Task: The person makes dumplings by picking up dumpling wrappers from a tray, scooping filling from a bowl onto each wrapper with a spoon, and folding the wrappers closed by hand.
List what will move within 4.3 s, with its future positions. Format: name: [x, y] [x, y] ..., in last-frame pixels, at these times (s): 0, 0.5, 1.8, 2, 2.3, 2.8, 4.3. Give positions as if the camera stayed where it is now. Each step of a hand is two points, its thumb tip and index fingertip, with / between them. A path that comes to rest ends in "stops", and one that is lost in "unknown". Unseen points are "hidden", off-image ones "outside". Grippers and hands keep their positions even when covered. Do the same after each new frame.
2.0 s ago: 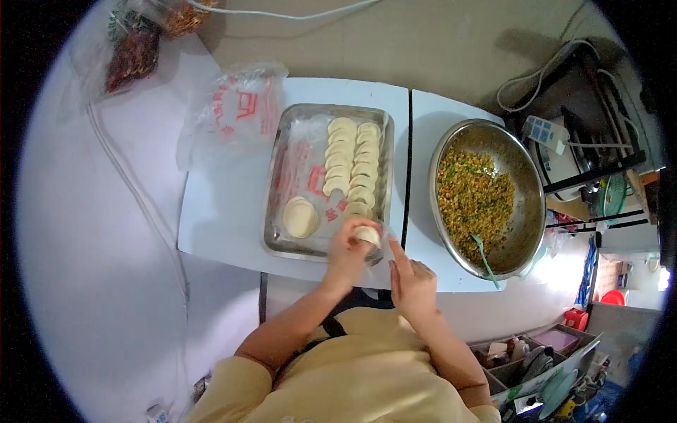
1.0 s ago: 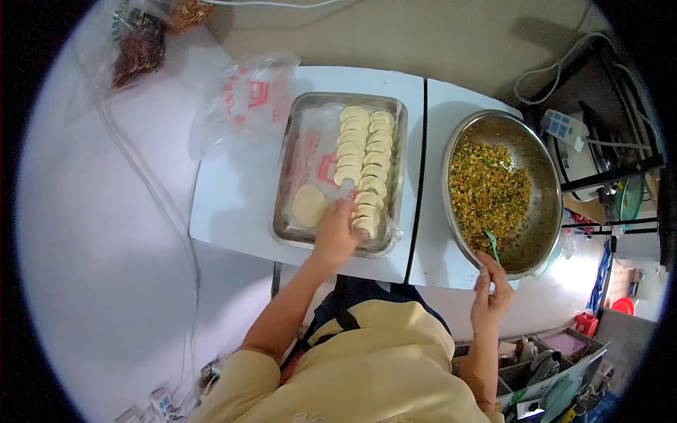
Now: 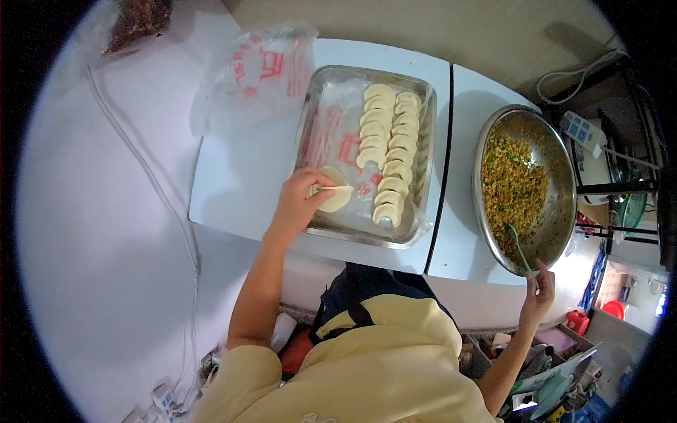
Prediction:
round dumpling wrapper: [334, 189] [345, 183] [479, 211] [485, 213] [513, 228] [521, 216] [556, 263]
mint green plastic spoon: [520, 250] [526, 252] [533, 252] [540, 251] [562, 259] [533, 245] hidden
left hand: [328, 194]/[327, 179] [318, 173]/[332, 165] [482, 199]/[482, 191] [489, 205]/[489, 196] [512, 211]/[519, 214] [519, 200]/[529, 204] [561, 277]/[561, 251]
right hand: [529, 275]/[537, 263] [526, 260]/[527, 254] [544, 257]/[534, 252] [551, 257]/[541, 253] [570, 272]/[562, 264] [512, 289]/[527, 271] [552, 279]/[563, 274]

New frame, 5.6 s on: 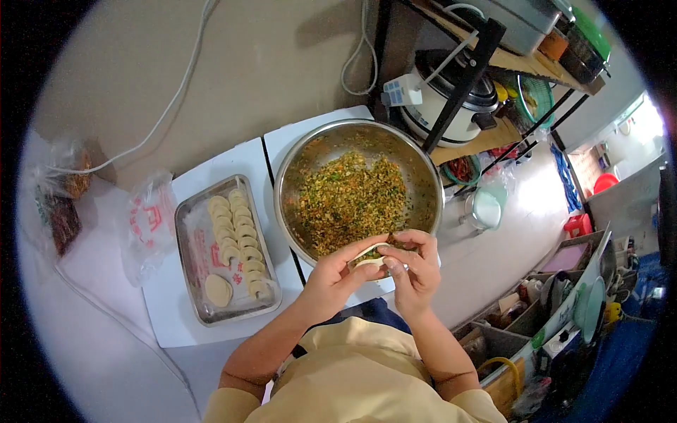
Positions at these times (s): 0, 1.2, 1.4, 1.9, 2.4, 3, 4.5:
round dumpling wrapper: [370, 256] [372, 250] [372, 242] [382, 243] [376, 243] [375, 251] [368, 247]
left hand: [375, 269]/[383, 237] [372, 255]/[378, 236] [368, 247]/[375, 231] [373, 249]/[382, 231] [369, 248]/[377, 229] [377, 254]/[372, 244] [380, 255]/[370, 214]
right hand: [384, 262]/[385, 248] [387, 250]/[391, 243] [394, 247]/[402, 238] [393, 250]/[396, 233] [392, 244]/[392, 235] [394, 247]/[396, 239] [380, 243]/[379, 232]

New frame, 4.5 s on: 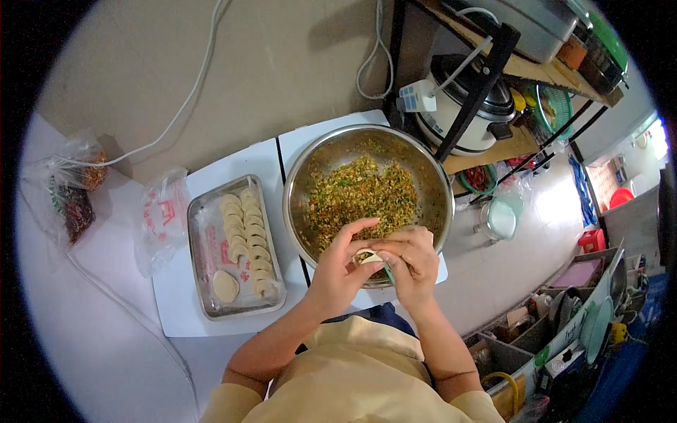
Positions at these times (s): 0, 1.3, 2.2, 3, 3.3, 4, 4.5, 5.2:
left hand: [380, 266]/[373, 224] [383, 272]/[389, 258] [380, 259]/[384, 247] [379, 260]/[384, 254] [380, 261]/[385, 260] [377, 264]/[382, 263] [374, 274]/[378, 261] [375, 278]/[378, 258]
right hand: [380, 254]/[379, 244] [389, 267]/[378, 257] [384, 243]/[383, 241] [378, 250]/[379, 247] [380, 246]/[378, 243] [374, 250]/[374, 244] [359, 277]/[358, 257] [367, 270]/[359, 260]

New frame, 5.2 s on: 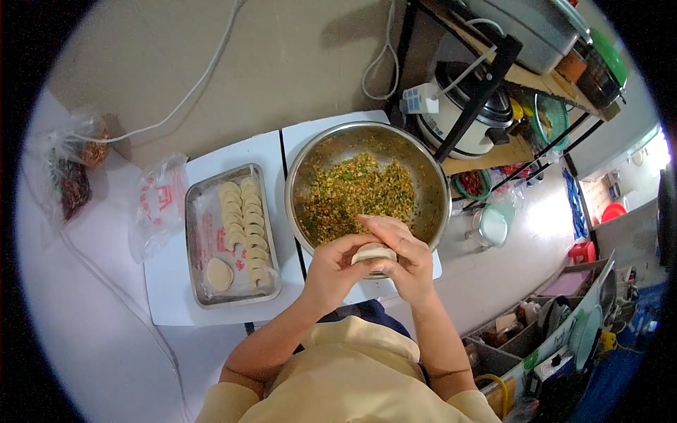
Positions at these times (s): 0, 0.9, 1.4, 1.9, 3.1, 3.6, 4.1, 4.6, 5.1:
round dumpling wrapper: [373, 254] [358, 240] [346, 230] [342, 224] [254, 263] [238, 249] stops
left hand: [379, 263]/[381, 244] [357, 244]/[364, 238] [343, 234]/[347, 227] [338, 230]/[338, 219] [255, 268]/[255, 253] [233, 251]/[225, 241] [212, 265]/[210, 258] [217, 269]/[214, 259] [200, 260]/[204, 257]
right hand: [373, 251]/[365, 242] [377, 239]/[378, 256] [367, 235]/[369, 248] [363, 238]/[367, 238] [267, 287]/[250, 265] [308, 296]/[301, 275] [392, 268]/[388, 256] [419, 260]/[417, 247] [393, 269]/[391, 256]

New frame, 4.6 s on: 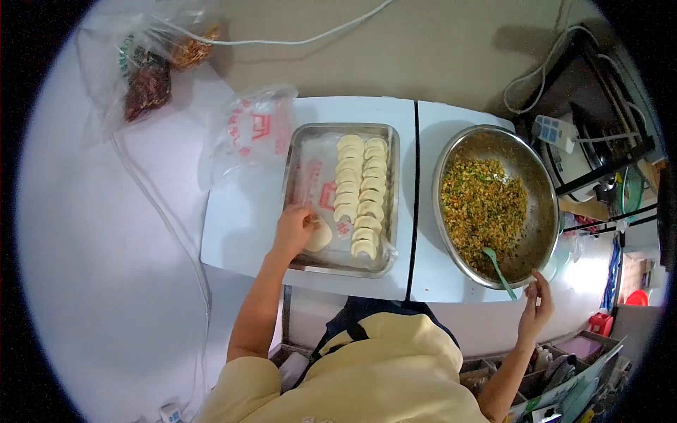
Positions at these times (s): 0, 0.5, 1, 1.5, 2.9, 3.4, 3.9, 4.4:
round dumpling wrapper: [317, 233] [332, 228] [428, 252] [450, 240] [484, 236] [487, 243] [495, 251] [510, 273]
mint green plastic spoon: [499, 272] [505, 271] [523, 272] [509, 277] [528, 263] [541, 266] [529, 289] [529, 289]
left hand: [315, 226]/[314, 214] [322, 217]/[328, 215] [435, 239]/[437, 237] [458, 230]/[461, 224] [486, 221]/[494, 221] [496, 234]/[501, 230] [506, 242]/[512, 238] [523, 294]/[532, 260]
right hand: [534, 284]/[536, 272] [508, 284]/[513, 272] [532, 275]/[529, 274] [524, 281]/[515, 280] [528, 293]/[526, 278] [554, 280]/[549, 274] [511, 297]/[518, 281] [525, 287]/[536, 276]

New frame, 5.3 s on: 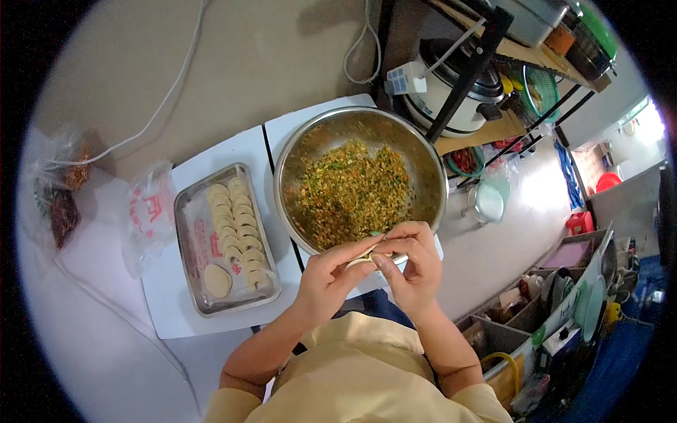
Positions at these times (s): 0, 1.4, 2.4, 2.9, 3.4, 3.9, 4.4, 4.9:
round dumpling wrapper: [366, 257] [365, 247] [369, 253] [366, 248] [360, 252] [359, 251] [361, 240] [360, 239]
left hand: [370, 268]/[376, 240] [362, 247]/[368, 236] [371, 253]/[370, 246] [368, 244]/[364, 218] [374, 255]/[360, 207] [374, 253]/[361, 204] [375, 246]/[381, 233] [370, 244]/[376, 234]
right hand: [376, 259]/[380, 247] [384, 248]/[385, 241] [384, 246]/[384, 236] [380, 244]/[381, 237] [376, 248]/[373, 241] [372, 247]/[370, 235] [374, 238]/[372, 229] [371, 236]/[367, 229]

